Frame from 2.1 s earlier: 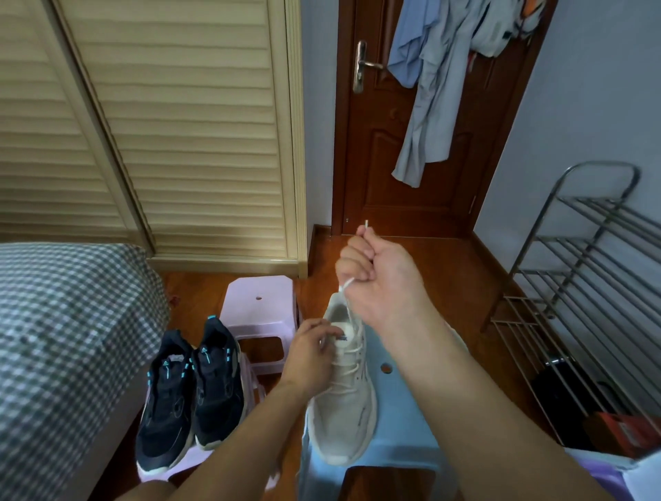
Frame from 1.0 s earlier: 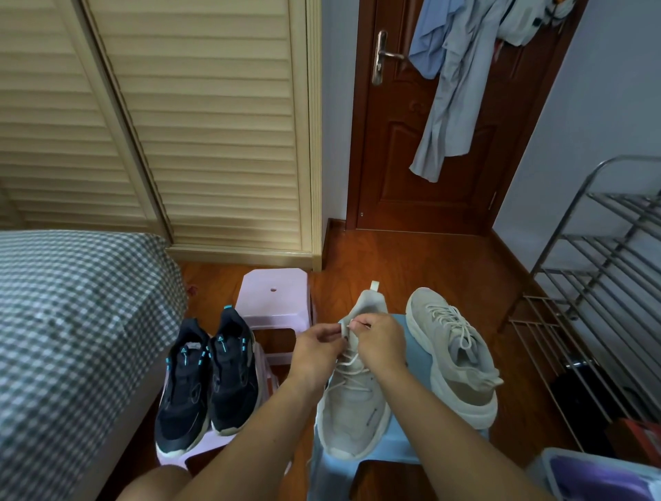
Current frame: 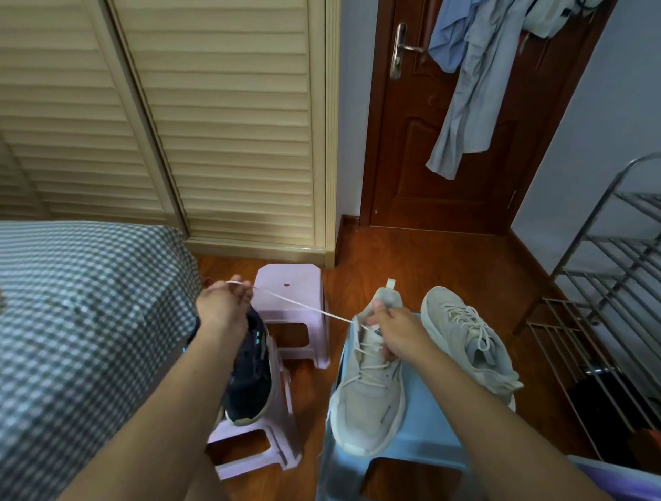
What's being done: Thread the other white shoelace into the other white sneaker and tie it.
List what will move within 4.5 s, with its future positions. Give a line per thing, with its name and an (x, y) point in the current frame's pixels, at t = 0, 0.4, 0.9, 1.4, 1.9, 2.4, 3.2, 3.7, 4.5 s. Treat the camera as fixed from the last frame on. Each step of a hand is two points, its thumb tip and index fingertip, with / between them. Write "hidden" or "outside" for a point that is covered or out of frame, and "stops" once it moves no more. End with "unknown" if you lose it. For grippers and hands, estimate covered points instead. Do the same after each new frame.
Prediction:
white shoelace: (336, 318) (352, 348) (348, 387) (334, 368) (311, 388) (312, 391) (402, 424) (413, 425) (412, 425)
left hand: (227, 293)/(236, 280) (313, 367)/(323, 347) (315, 393)/(314, 404) (279, 343)/(290, 336) (212, 326)/(222, 316) (179, 310)/(184, 300) outside/(444, 493) (383, 367)/(383, 367) (388, 370)/(388, 365)
right hand: (377, 297)/(365, 323) (412, 342)/(406, 317) (372, 392)/(392, 350) (383, 342)/(384, 317) (377, 421)/(378, 441) (375, 431)/(373, 445) (421, 373)/(418, 379) (406, 371)/(403, 380) (400, 375)/(394, 379)

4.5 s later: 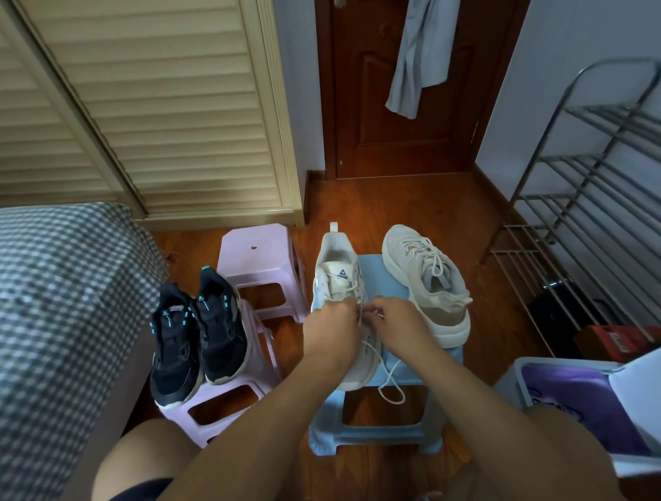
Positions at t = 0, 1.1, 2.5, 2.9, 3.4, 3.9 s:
white shoelace: (378, 354) (402, 350) (469, 337) (422, 299) (401, 361) (387, 361)
left hand: (351, 309)/(352, 305) (342, 308)/(342, 313) (409, 316)/(404, 324) (353, 281)/(358, 289) (342, 329)/(364, 331) (359, 317)/(375, 317)
right hand: (364, 312)/(359, 316) (452, 365)/(446, 347) (559, 189)/(565, 167) (504, 321)/(490, 321) (456, 249)/(427, 269) (376, 317)/(367, 314)

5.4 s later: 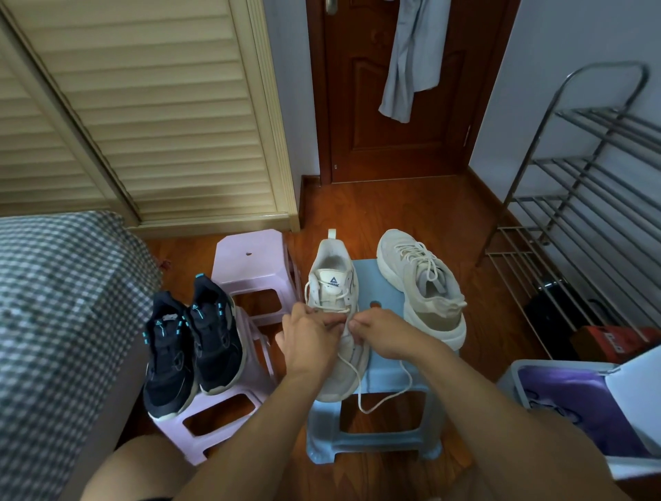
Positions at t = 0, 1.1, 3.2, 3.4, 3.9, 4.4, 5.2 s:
white shoelace: (362, 393) (346, 360) (262, 334) (285, 366) (323, 319) (322, 321) (364, 293)
left hand: (340, 316)/(345, 309) (302, 306)/(310, 305) (24, 313)/(34, 310) (241, 306)/(246, 310) (309, 310)/(314, 310) (311, 308)/(311, 313) (323, 315)/(330, 305)
right hand: (349, 320)/(356, 341) (325, 308)/(315, 295) (356, 307)/(331, 290) (341, 310)/(326, 310) (332, 306)/(329, 306) (322, 306)/(322, 302) (495, 232)/(492, 228)

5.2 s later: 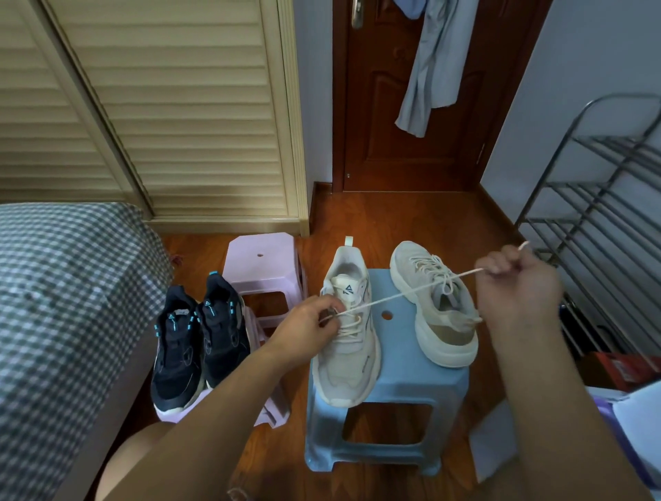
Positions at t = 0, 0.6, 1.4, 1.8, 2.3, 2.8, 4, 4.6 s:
white shoelace: (382, 301) (362, 308) (366, 313) (368, 312) (370, 312) (369, 312) (309, 300) (343, 328)
left hand: (339, 320)/(346, 311) (342, 319)/(348, 309) (351, 302)/(356, 297) (358, 302)/(362, 295) (359, 303)/(364, 293) (359, 298)/(362, 294) (139, 304)/(127, 303) (349, 297)/(347, 300)
right hand: (518, 250)/(515, 246) (402, 288)/(407, 295) (380, 302)/(375, 306) (384, 298)/(378, 301) (385, 302)/(379, 306) (378, 300)/(371, 304) (391, 300)/(362, 286) (350, 291)/(333, 295)

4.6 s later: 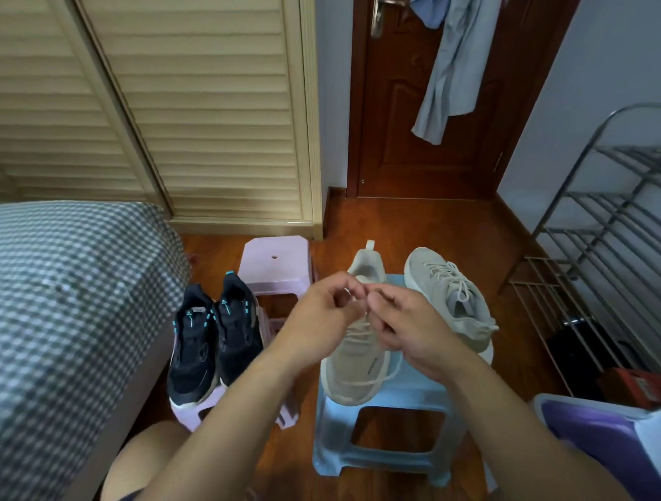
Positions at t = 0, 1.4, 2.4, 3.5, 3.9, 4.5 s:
white shoelace: (359, 331) (367, 320) (361, 324) (342, 310) (356, 318) (351, 321)
left hand: (365, 300)/(364, 303) (355, 302)/(356, 308) (345, 301)/(350, 289) (281, 274)/(287, 275) (329, 295)/(335, 300) (341, 295)/(344, 298)
right hand: (367, 294)/(350, 297) (376, 306)/(372, 307) (364, 302)/(363, 303) (376, 295)/(367, 288) (364, 294)/(356, 292) (352, 293)/(354, 290)

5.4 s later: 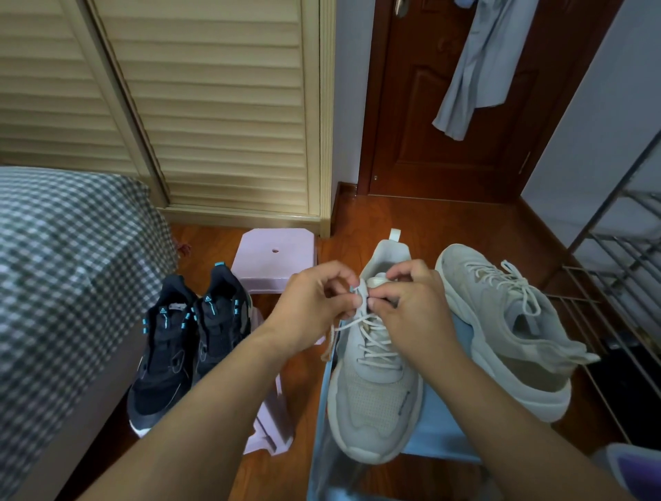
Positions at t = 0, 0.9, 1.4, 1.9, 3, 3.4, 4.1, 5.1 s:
white shoelace: (369, 331) (386, 324) (398, 316) (401, 318) (389, 333) (397, 329) (402, 293) (376, 329)
white sneaker with tongue logo: (376, 353) (381, 356) (394, 358) (393, 358) (396, 358) (396, 358) (374, 359) (373, 357)
left hand: (359, 295)/(358, 288) (371, 313)/(379, 286) (383, 312)/(370, 280) (378, 305)/(372, 317) (371, 313)/(364, 302) (377, 317)/(385, 289) (378, 310)/(383, 258) (373, 285)/(378, 287)
right hand: (369, 297)/(365, 294) (417, 309)/(430, 325) (449, 252)/(440, 266) (441, 254)/(423, 273) (385, 304)/(381, 304) (409, 278)/(404, 285) (514, 225)/(488, 228) (372, 291)/(388, 298)

